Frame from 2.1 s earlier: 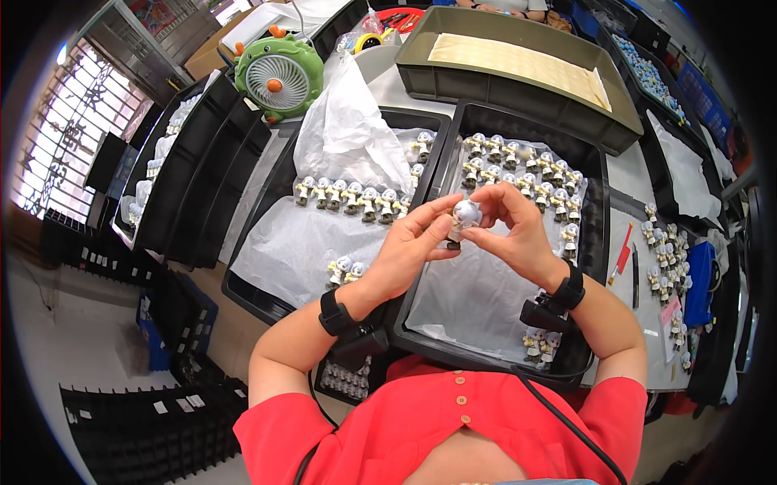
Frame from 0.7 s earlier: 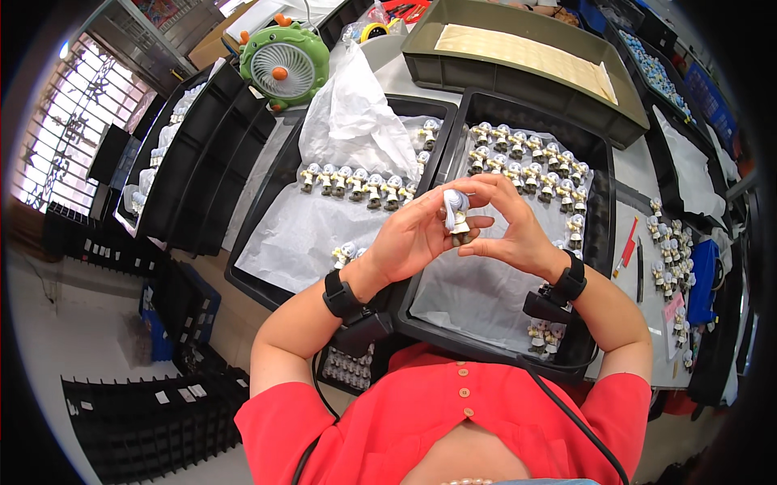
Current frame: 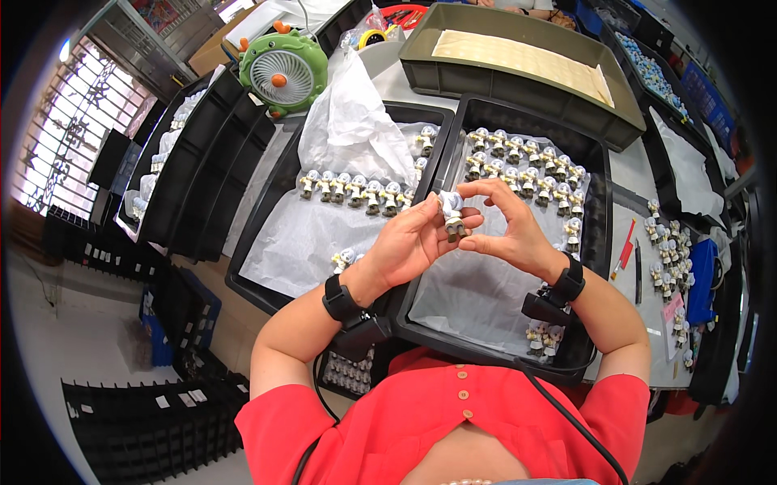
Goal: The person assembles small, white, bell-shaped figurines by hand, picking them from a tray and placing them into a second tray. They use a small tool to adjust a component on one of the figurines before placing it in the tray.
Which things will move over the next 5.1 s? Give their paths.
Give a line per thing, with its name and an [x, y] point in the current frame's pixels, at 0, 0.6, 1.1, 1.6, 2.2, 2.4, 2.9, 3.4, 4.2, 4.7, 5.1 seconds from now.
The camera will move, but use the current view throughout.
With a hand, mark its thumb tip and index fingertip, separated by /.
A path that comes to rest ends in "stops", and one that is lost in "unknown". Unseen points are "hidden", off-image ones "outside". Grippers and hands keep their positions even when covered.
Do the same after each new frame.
white-haired figurine: [452, 215] [440, 210] [457, 214] [387, 207] [326, 255] [328, 255] [327, 257] [330, 253] [332, 253] [326, 257] [326, 257]
white-haired figurine: hidden hidden hidden hidden hidden hidden hidden [551, 286] [549, 287] [513, 236] [477, 205]
white-haired figurine: hidden hidden hidden hidden hidden hidden hidden hidden hidden [496, 279] [452, 247]
left hand: [428, 190]/[464, 195] [416, 189]/[451, 202] [463, 233]/[458, 194] [402, 222]/[397, 190] [333, 254]/[331, 241] [332, 256]/[335, 240] [329, 256]/[332, 238] [341, 265]/[341, 234] [339, 273]/[342, 234] [461, 260]/[454, 196] [478, 225]/[477, 198]
right hand: [463, 246]/[463, 192] [464, 245]/[463, 194] [469, 237]/[468, 197] [475, 232]/[470, 206] [475, 224]/[471, 213] [474, 224]/[469, 213] [513, 313]/[501, 293] [557, 314]/[546, 278] [557, 307]/[544, 287] [516, 269]/[505, 238] [484, 233]/[478, 181]

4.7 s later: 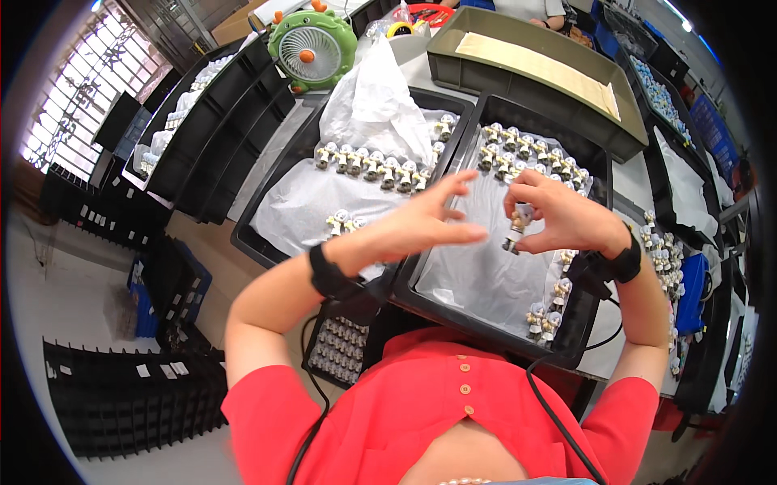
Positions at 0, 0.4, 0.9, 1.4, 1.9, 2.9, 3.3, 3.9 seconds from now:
white-haired figurine: [522, 216] [500, 175] [512, 157] [501, 169] [511, 158] [495, 175] stops
white-haired figurine: [514, 240] [474, 209] [472, 210] [479, 222] [476, 255] [459, 278] stops
left hand: [476, 230]/[470, 176] [492, 202]/[491, 180] [480, 223]/[481, 187] [487, 204]/[499, 206] [481, 273]/[494, 259] [477, 188]/[473, 175] [489, 199]/[495, 186] [481, 185]/[498, 179]
right hand: [524, 247]/[515, 217] [498, 208]/[496, 161] [498, 201]/[504, 148] [493, 215]/[490, 159] [500, 204]/[506, 143] [485, 222]/[493, 161] [483, 219]/[494, 161] [482, 224]/[498, 152]

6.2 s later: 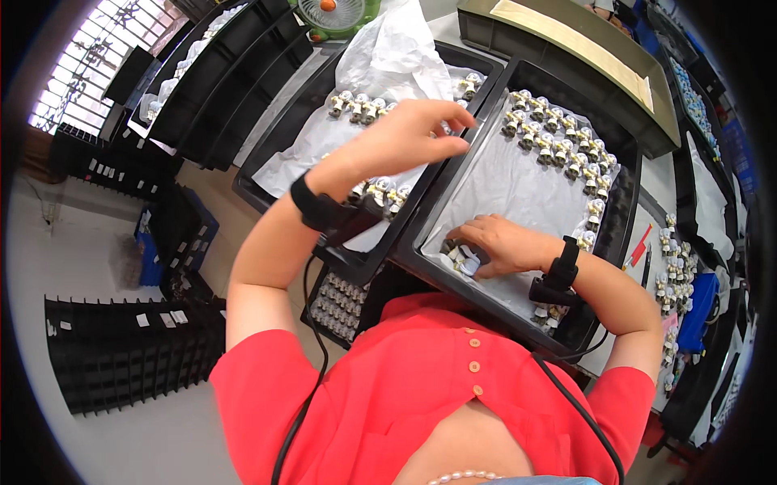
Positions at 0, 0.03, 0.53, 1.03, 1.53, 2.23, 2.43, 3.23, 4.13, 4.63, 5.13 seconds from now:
white-haired figurine: [461, 257] [464, 256] [524, 168] [521, 145] [517, 154] [508, 145] [501, 137] [511, 148] [311, 143] [320, 152] [314, 157]
left hand: [459, 143]/[464, 124] [470, 148]/[476, 128] [498, 183]/[525, 158] [500, 158]/[503, 141] [496, 141]/[501, 155] [494, 134]/[499, 135] [484, 125]/[505, 134] [492, 132]/[518, 145] [326, 141]/[319, 129] [322, 159]/[323, 144] [496, 322]/[519, 282]
right hand: [481, 274]/[451, 235] [482, 271]/[453, 232] [511, 194]/[502, 139] [518, 175]/[513, 146] [521, 163]/[512, 170] [515, 168]/[509, 158] [505, 184]/[511, 139] [505, 188]/[514, 127] [509, 177]/[504, 145] [510, 174]/[505, 152] [523, 167]/[520, 157]

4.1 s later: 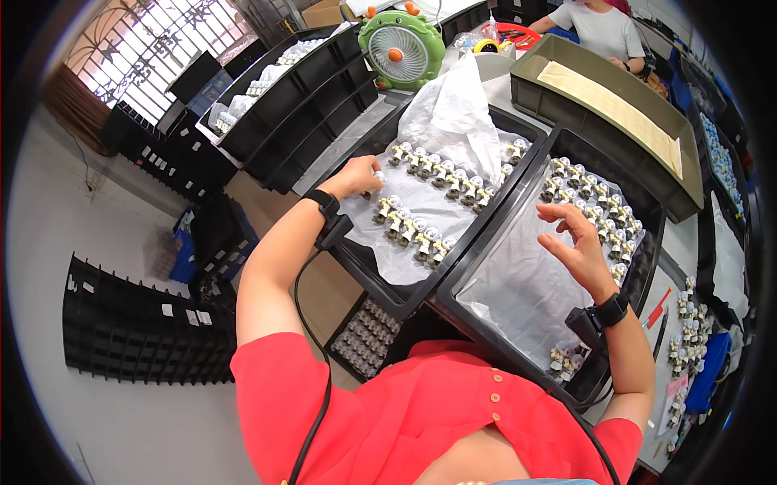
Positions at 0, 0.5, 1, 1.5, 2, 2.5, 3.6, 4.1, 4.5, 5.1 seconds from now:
white-haired figurine: hidden hidden hidden [603, 296] [607, 304] [555, 258] [544, 213] [553, 211] [542, 216] [538, 216]
left hand: [384, 185]/[379, 173] [377, 201]/[380, 187] [514, 341]/[535, 314] [359, 481]/[452, 484] [283, 481]/outside [324, 475]/outside [359, 471]/[432, 465] [538, 220]/[545, 194] [542, 229]/[543, 195] [541, 219]/[539, 192]
right hand: [542, 238]/[542, 210] [544, 236]/[542, 215] [557, 230]/[555, 220] [603, 312]/[608, 290] [608, 318]/[613, 294] [560, 268]/[561, 238] [544, 223]/[553, 197] [549, 224]/[557, 193] [542, 232]/[548, 196] [528, 244]/[548, 187]

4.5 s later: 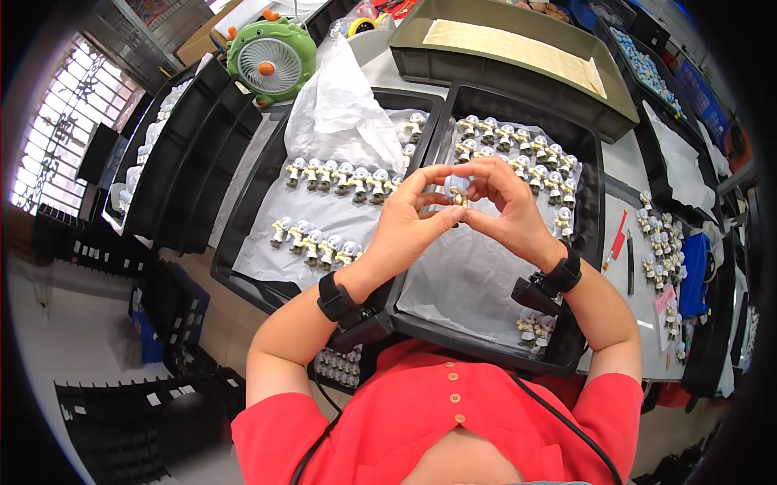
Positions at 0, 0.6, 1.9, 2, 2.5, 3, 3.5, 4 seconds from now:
white-haired figurine: [458, 195] [452, 197] [448, 195] [449, 195] [455, 187] [297, 168] [277, 215] [273, 220]
left hand: [461, 211]/[452, 171] [456, 200]/[446, 168] [423, 167]/[469, 170] [427, 169]/[468, 171] [437, 176]/[460, 160] [303, 179]/[302, 154] [276, 214]/[279, 200] [278, 214]/[279, 200]
right hand: [463, 212]/[457, 171] [451, 230]/[454, 162] [453, 232]/[457, 167] [453, 231]/[459, 166] [460, 224]/[463, 163] [458, 218]/[451, 176] [459, 220]/[449, 195] [458, 223]/[447, 203]

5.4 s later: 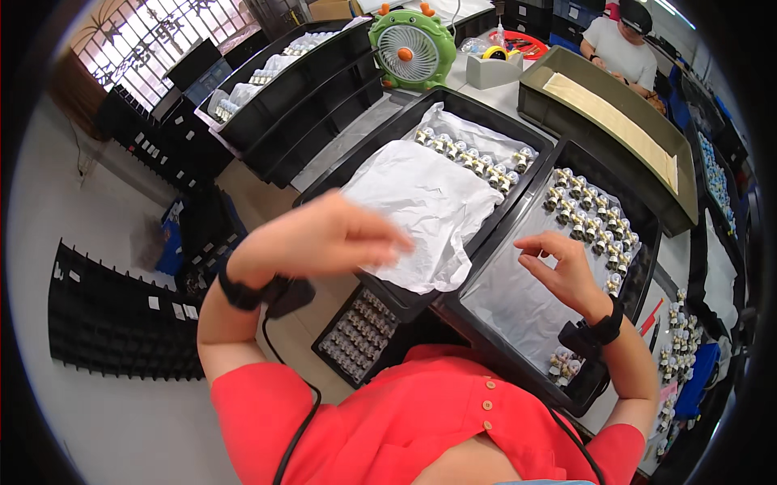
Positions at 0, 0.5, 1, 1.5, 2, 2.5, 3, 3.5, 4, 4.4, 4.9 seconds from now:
white-haired figurine: hidden hidden hidden hidden hidden [584, 342] [584, 342] [584, 342] [577, 280] [542, 226] [536, 228]
white tissue paper sheet: [419, 212] [403, 215] [409, 217] [417, 217] [417, 218] [411, 215] [413, 219] [419, 200] stops
left hand: [391, 259]/[403, 244] [365, 262]/[358, 255] [378, 233]/[358, 218] [422, 217]/[416, 163] [405, 248]/[399, 213] [399, 297]/[407, 278] [379, 252]/[379, 249] [477, 266]/[500, 254] [550, 290]/[567, 251] [538, 246]/[539, 204] [533, 228]/[539, 207]
right hand: [523, 258]/[519, 242] [462, 297]/[449, 252] [428, 317]/[435, 294] [428, 317]/[430, 290] [515, 302]/[509, 269] [571, 314]/[570, 285] [599, 313]/[601, 289] [589, 345]/[599, 318] [575, 304]/[578, 269] [539, 250]/[549, 210] [525, 263]/[551, 201]

